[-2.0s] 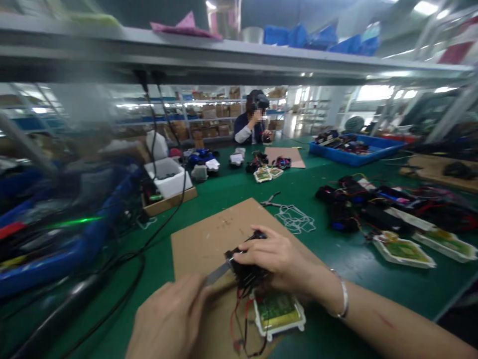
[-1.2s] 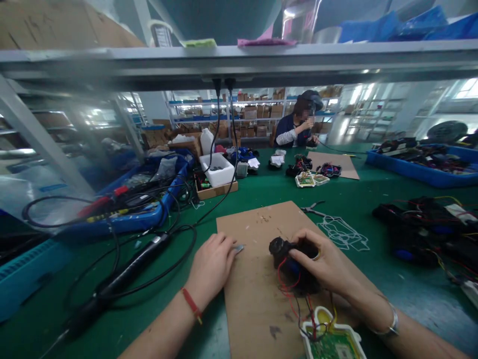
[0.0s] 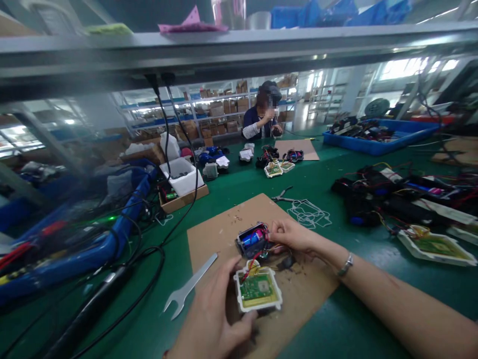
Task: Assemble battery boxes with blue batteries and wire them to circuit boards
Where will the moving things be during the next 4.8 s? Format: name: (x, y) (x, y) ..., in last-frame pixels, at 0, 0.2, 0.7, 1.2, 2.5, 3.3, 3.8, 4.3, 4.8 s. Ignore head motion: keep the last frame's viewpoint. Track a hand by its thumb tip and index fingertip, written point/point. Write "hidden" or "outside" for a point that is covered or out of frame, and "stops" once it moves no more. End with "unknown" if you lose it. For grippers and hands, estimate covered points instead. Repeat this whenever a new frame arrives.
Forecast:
thin white rubber gasket: hidden hidden hidden (309, 203) (253, 354) (258, 308) (257, 323) (252, 353) (248, 351)
left hand: (248, 312)/(244, 261) (249, 311)/(238, 260) (225, 265)/(221, 252) (224, 268)/(224, 256) (253, 315)/(255, 297) (238, 301)/(245, 283) (241, 302)/(241, 292) (246, 312)/(240, 297) (237, 323)/(234, 304)
right hand: (264, 238)/(276, 244) (273, 225)/(282, 229) (304, 207)/(305, 205) (307, 189)/(308, 194) (267, 335)/(258, 309) (286, 287)/(281, 289) (281, 313)/(285, 307) (283, 335)/(290, 321) (267, 347)/(272, 316)

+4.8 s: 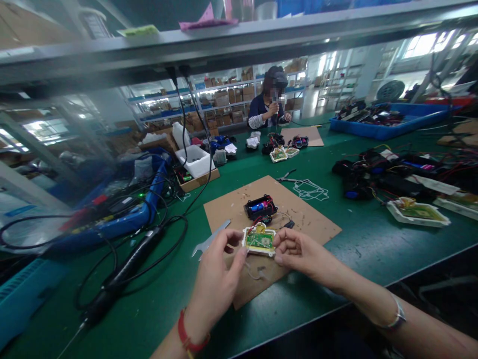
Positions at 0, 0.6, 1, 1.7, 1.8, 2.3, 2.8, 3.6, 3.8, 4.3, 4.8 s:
green circuit board in white housing: (260, 240) (260, 240) (260, 240) (274, 234) (280, 237) (288, 260) stops
thin white rubber gasket: (257, 263) (259, 262) (259, 255) (253, 231) (256, 232) (281, 231) (283, 220) (262, 208) (260, 208) stops
left hand: (249, 247)/(247, 238) (249, 247)/(248, 243) (240, 246)/(246, 238) (248, 228)/(253, 226) (251, 230)/(256, 233) (269, 232)/(270, 246) (272, 222)/(275, 231) (250, 201)/(247, 204) (250, 210)/(247, 214) (248, 223)/(247, 224) (252, 221)/(249, 222)
right hand: (270, 260)/(274, 248) (277, 259)/(274, 256) (284, 250)/(280, 249) (289, 224)/(295, 227) (293, 220)/(297, 222) (298, 227)/(295, 229) (294, 208)/(295, 213) (269, 197)/(271, 197) (270, 200)/(273, 200) (273, 205)/(272, 203) (273, 205)/(271, 201)

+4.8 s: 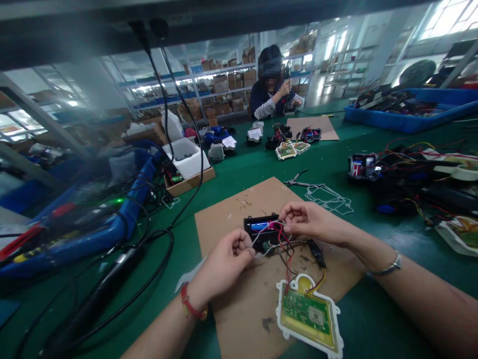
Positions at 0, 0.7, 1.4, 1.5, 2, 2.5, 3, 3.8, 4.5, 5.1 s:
black battery box with blue battery: (264, 230) (264, 230) (264, 230) (264, 230) (265, 230) (266, 232) (270, 233) (273, 236) stops
left hand: (256, 252)/(251, 253) (247, 248)/(249, 250) (248, 237)/(245, 242) (249, 238)/(245, 242) (248, 220)/(252, 215) (255, 220)/(258, 221) (261, 221)/(262, 224) (265, 223)/(269, 221) (266, 223)/(268, 222) (268, 224)/(272, 221)
right hand: (284, 229)/(282, 222) (285, 232)/(286, 229) (277, 224)/(283, 219) (276, 225)/(284, 219) (277, 220)/(286, 217) stops

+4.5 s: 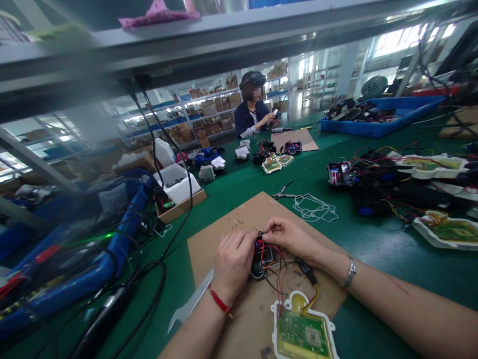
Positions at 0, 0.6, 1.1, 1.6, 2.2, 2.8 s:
left hand: (255, 241)/(257, 240) (257, 243)/(261, 238) (232, 247)/(243, 244) (220, 282)/(240, 261) (235, 292)/(252, 273) (249, 289)/(265, 270)

